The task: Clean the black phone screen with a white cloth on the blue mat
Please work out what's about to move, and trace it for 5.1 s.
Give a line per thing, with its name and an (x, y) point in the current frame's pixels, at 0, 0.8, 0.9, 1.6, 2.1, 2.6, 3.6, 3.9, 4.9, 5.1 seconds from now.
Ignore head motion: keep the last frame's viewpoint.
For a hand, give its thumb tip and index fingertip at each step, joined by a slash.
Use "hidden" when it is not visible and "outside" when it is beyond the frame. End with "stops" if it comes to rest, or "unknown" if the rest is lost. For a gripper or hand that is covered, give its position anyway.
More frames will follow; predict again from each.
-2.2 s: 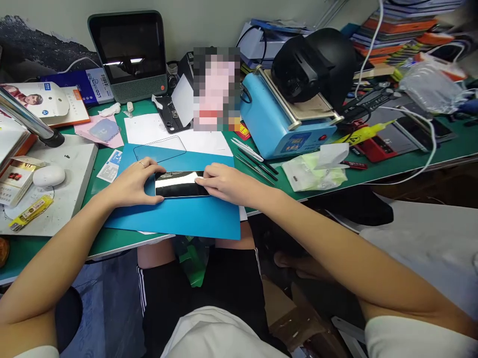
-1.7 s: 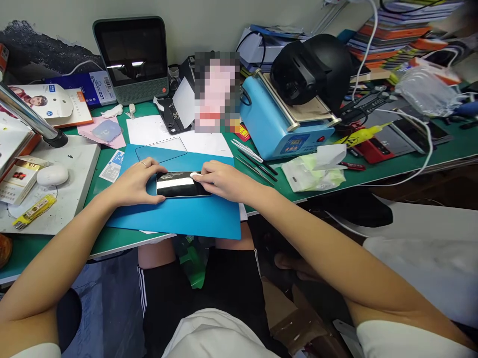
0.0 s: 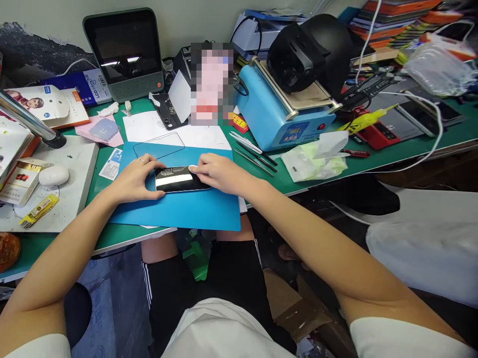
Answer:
white cleaning cloth: (192, 167) (196, 174) (199, 178) (202, 176) (191, 171) (180, 178) (169, 186) (165, 186) (163, 182) (176, 188)
right hand: (196, 174)/(191, 179) (198, 179)/(193, 182) (199, 179)/(194, 184) (201, 179)/(197, 184) (195, 179)/(191, 184) (180, 183)/(175, 184) (171, 190)/(166, 193) (170, 191)/(166, 193) (170, 190)/(165, 192) (178, 192)/(172, 194)

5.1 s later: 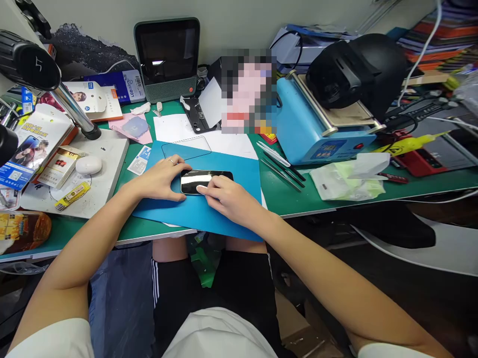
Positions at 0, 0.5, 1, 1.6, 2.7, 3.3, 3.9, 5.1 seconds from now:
white cleaning cloth: (199, 188) (187, 188) (185, 184) (186, 190) (209, 182) (216, 155) (225, 159) (231, 172)
left hand: (185, 198)/(192, 171) (184, 199)/(192, 171) (184, 198)/(192, 172) (185, 197)/(192, 171) (196, 191)/(196, 171) (197, 191)/(194, 172) (194, 194)/(187, 174) (191, 190)/(185, 172)
right hand: (202, 192)/(194, 193) (190, 190)/(185, 194) (191, 192)/(185, 194) (194, 194)/(188, 196) (215, 180)/(216, 192) (219, 161)/(212, 167) (232, 158)/(224, 167) (238, 173)/(234, 181)

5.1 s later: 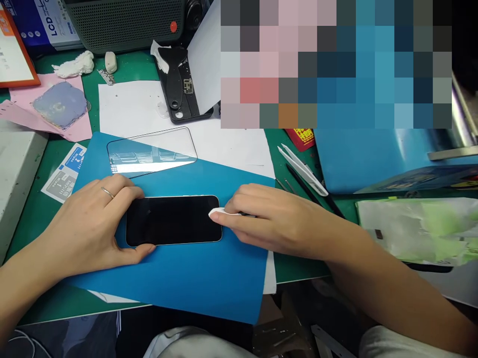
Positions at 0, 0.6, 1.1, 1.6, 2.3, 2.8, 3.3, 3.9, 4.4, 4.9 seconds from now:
white cleaning cloth: (217, 212) (219, 220) (221, 219) (214, 221) (223, 207) (223, 218) (209, 210) (217, 218) (228, 218) (225, 217)
right hand: (229, 220)/(220, 230) (236, 220)/(217, 229) (240, 220)/(220, 231) (233, 222)/(212, 225) (234, 211)/(214, 216) (232, 216)/(215, 222) (220, 235)/(216, 231) (224, 234)/(217, 233) (233, 226)/(227, 240) (229, 227)/(223, 238)

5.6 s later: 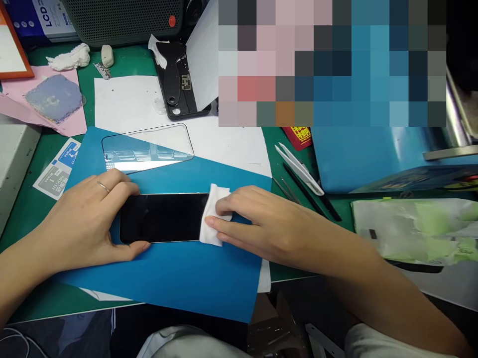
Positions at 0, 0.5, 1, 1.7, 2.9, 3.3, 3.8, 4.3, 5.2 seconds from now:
white cleaning cloth: (214, 213) (212, 217) (204, 221) (179, 227) (124, 223) (177, 243) (130, 216) (184, 245) (149, 239)
left hand: (143, 232)/(134, 197) (145, 232)/(135, 198) (142, 231)/(136, 198) (145, 238)/(137, 205) (82, 264)/(129, 172) (24, 257)/(121, 192) (30, 230)/(121, 191) (102, 204)/(127, 189) (98, 203)/(122, 196)
right hand: (222, 229)/(213, 227) (211, 229)/(209, 233) (206, 227)/(206, 232) (196, 253)/(182, 242) (115, 304)/(117, 205) (167, 312)/(168, 229) (113, 297)/(124, 202) (169, 305)/(173, 230) (136, 287)/(131, 223)

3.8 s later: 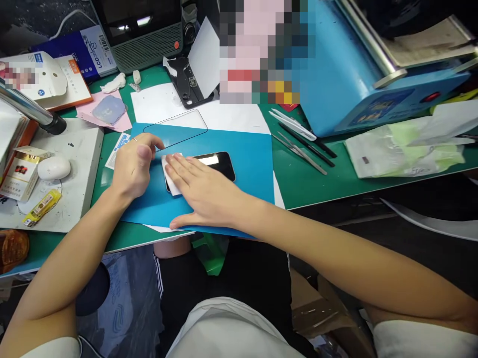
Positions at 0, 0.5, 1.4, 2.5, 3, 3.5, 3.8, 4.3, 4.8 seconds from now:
white cleaning cloth: (172, 174) (214, 186) (187, 188) (170, 189) (168, 172) (224, 169) (225, 188) (169, 185) (223, 185)
left hand: (145, 147)/(165, 155) (157, 160)/(169, 153) (154, 159)/(166, 158) (156, 149)/(164, 155) (156, 152)/(164, 153) (183, 198)/(184, 156) (184, 193)/(186, 155) (154, 160)/(184, 153) (161, 163)/(182, 159)
right hand: (168, 231)/(165, 167) (210, 233)/(204, 176) (183, 225)/(172, 180) (149, 214)/(165, 171) (149, 202)/(165, 160) (207, 198)/(216, 157) (210, 221)/(214, 176) (154, 221)/(162, 175) (218, 212)/(214, 174)

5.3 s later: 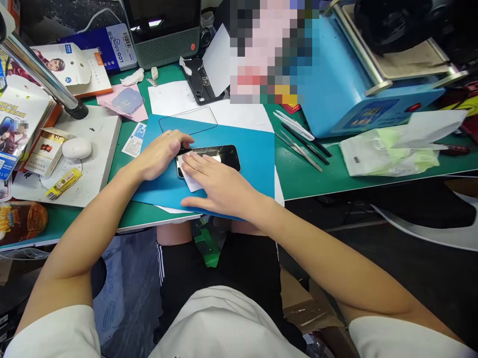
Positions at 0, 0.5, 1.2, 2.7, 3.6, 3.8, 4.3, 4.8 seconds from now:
white cleaning cloth: (189, 172) (190, 170) (203, 171) (184, 176) (192, 154) (177, 158) (200, 181) (234, 159)
left hand: (176, 142)/(194, 147) (174, 141)/(195, 147) (174, 141)/(195, 146) (169, 137)/(193, 137) (166, 129)/(188, 133) (166, 127)/(188, 132) (168, 131)/(189, 139) (169, 130)/(189, 139)
right hand: (179, 203)/(178, 163) (186, 195)/(182, 165) (194, 191)/(189, 167) (169, 204)/(179, 166) (168, 185)/(190, 144) (153, 190)/(177, 145) (187, 203)/(194, 168) (217, 176)/(226, 147)

